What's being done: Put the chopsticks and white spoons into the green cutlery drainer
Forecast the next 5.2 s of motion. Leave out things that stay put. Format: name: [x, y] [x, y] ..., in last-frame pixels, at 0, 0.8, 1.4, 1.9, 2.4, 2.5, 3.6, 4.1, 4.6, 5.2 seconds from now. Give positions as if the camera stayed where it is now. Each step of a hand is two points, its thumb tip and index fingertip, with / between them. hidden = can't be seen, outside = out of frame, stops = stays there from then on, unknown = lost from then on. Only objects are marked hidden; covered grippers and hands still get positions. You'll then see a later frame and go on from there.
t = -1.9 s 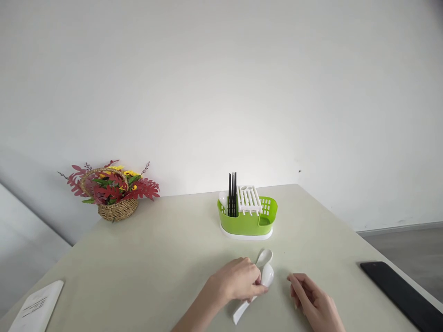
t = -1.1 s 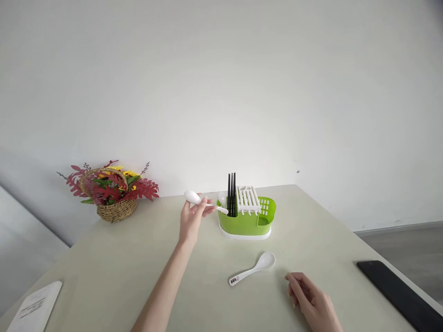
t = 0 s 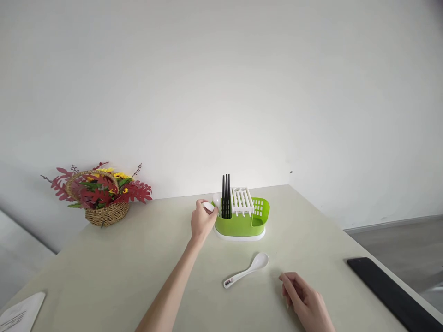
green cutlery drainer: [241, 219] [241, 219] [241, 219] [241, 219] [241, 219] [241, 219] [240, 220] [247, 214] [263, 203] [266, 200]
white soup spoon: [248, 270] [248, 270] [258, 256] [197, 209] [212, 208] [214, 208] hidden hidden hidden hidden
left hand: [216, 208]/[210, 205] [257, 249]/[256, 245] [264, 266]/[261, 253] [198, 208]/[186, 201] [219, 208]/[209, 203] [220, 210]/[211, 205] [199, 232]/[203, 239] [201, 234]/[205, 242] [205, 234]/[207, 243] [207, 236]/[210, 246]
right hand: [282, 277]/[282, 290] [282, 277]/[282, 290] [283, 277]/[283, 291] [282, 277]/[282, 291] [282, 276]/[282, 290] [282, 277]/[282, 290] [249, 233]/[252, 227] [256, 222]/[263, 225] [274, 209]/[284, 210] [271, 229]/[273, 227]

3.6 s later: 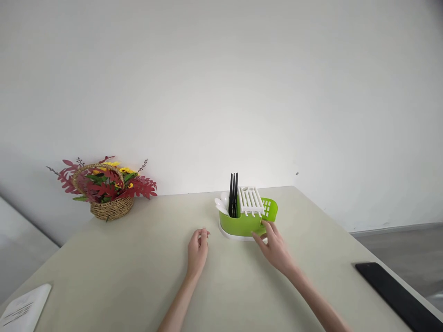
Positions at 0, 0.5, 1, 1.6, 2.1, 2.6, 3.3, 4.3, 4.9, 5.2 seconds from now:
green cutlery drainer: [248, 219] [254, 212] [270, 203] [273, 200] stops
left hand: [206, 229]/[209, 236] [208, 231]/[211, 239] [211, 231]/[213, 241] [213, 234]/[216, 244] [225, 245]/[224, 258] [229, 251]/[228, 262] stops
right hand: [257, 232]/[259, 227] [262, 222]/[269, 225] [281, 209]/[290, 211] [278, 229]/[279, 227] [267, 236]/[265, 237] stops

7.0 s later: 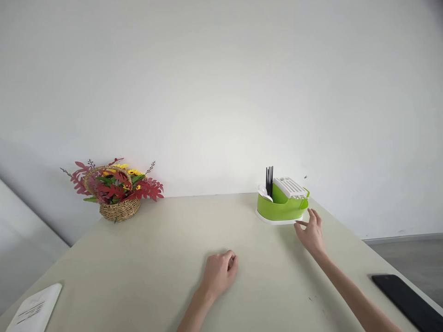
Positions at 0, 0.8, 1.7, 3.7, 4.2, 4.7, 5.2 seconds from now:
green cutlery drainer: [282, 205] [281, 205] [260, 217] [241, 231] stops
bunch of black chopsticks: [269, 183] [269, 183] [269, 183] [223, 207] [224, 212] [219, 188] [172, 234]
left hand: [236, 257]/[235, 268] [236, 257]/[235, 268] [236, 257]/[235, 267] [229, 176]/[219, 177] [234, 181]/[224, 189] [213, 154]/[202, 162] [175, 197]/[141, 210]
right hand: [295, 223]/[306, 207] [299, 227]/[297, 208] [283, 245]/[275, 220] [267, 260]/[264, 239] [267, 259]/[265, 242] [266, 260]/[262, 243] [266, 261]/[261, 247]

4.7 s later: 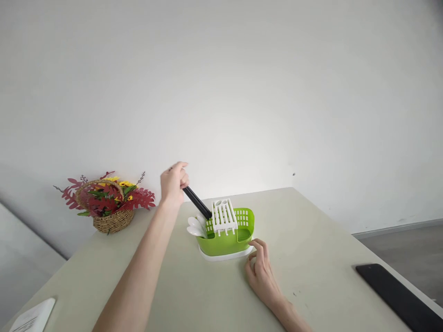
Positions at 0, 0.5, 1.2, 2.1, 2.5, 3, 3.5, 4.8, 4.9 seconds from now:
bunch of black chopsticks: [192, 196] [137, 244] [144, 279] [132, 279] [126, 285] [126, 289] [120, 298] stops
bunch of white soup spoons: [198, 227] [198, 227] [198, 227] [198, 227] [198, 227] [198, 227] [198, 227] [204, 218] [203, 219]
left hand: [189, 164]/[178, 173] [150, 208]/[116, 223] [152, 245]/[131, 265] [145, 272]/[136, 269] [134, 282]/[131, 280] [142, 277]/[129, 272] [204, 230]/[189, 215] [209, 214]/[210, 213] [209, 214]/[209, 213]
right hand: [252, 262]/[247, 245] [251, 263]/[246, 249] [251, 263]/[245, 251] [251, 263]/[244, 256] [251, 263]/[245, 255] [251, 264]/[245, 256] [251, 263]/[245, 255] [250, 264]/[245, 258] [250, 264]/[245, 259]

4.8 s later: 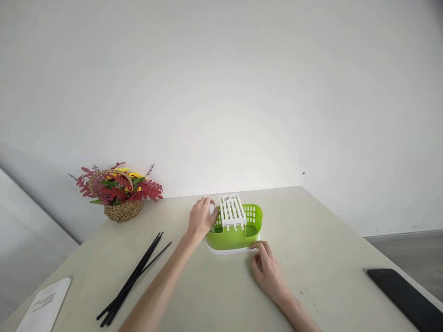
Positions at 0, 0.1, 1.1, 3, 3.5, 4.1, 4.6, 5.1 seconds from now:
bunch of white soup spoons: [210, 211] [210, 212] [205, 215] [171, 236] [166, 267] [154, 280] [153, 282] [157, 279]
left hand: [215, 207]/[216, 206] [216, 208]/[216, 207] [208, 197]/[206, 202] [165, 218]/[162, 223] [174, 241]/[169, 245] [175, 249]/[169, 254] [179, 242]/[177, 248] [193, 227]/[186, 226]

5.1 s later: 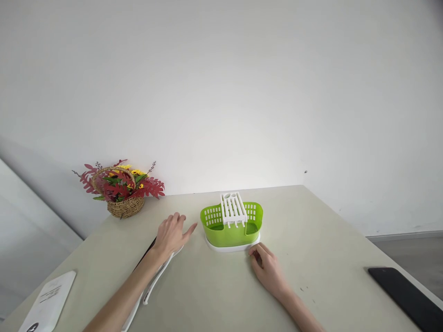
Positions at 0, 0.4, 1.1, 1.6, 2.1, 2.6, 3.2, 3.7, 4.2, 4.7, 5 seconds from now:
green cutlery drainer: [232, 226] [231, 224] [179, 209] stops
left hand: [195, 224]/[187, 222] [250, 221]/[248, 200] [182, 199]/[185, 187] [213, 228]/[218, 218] [228, 245]/[231, 248] [229, 246]/[231, 248] [229, 248]/[232, 251] [231, 254]/[235, 255] [231, 257]/[237, 257] [227, 261]/[233, 262] [167, 246]/[167, 242]

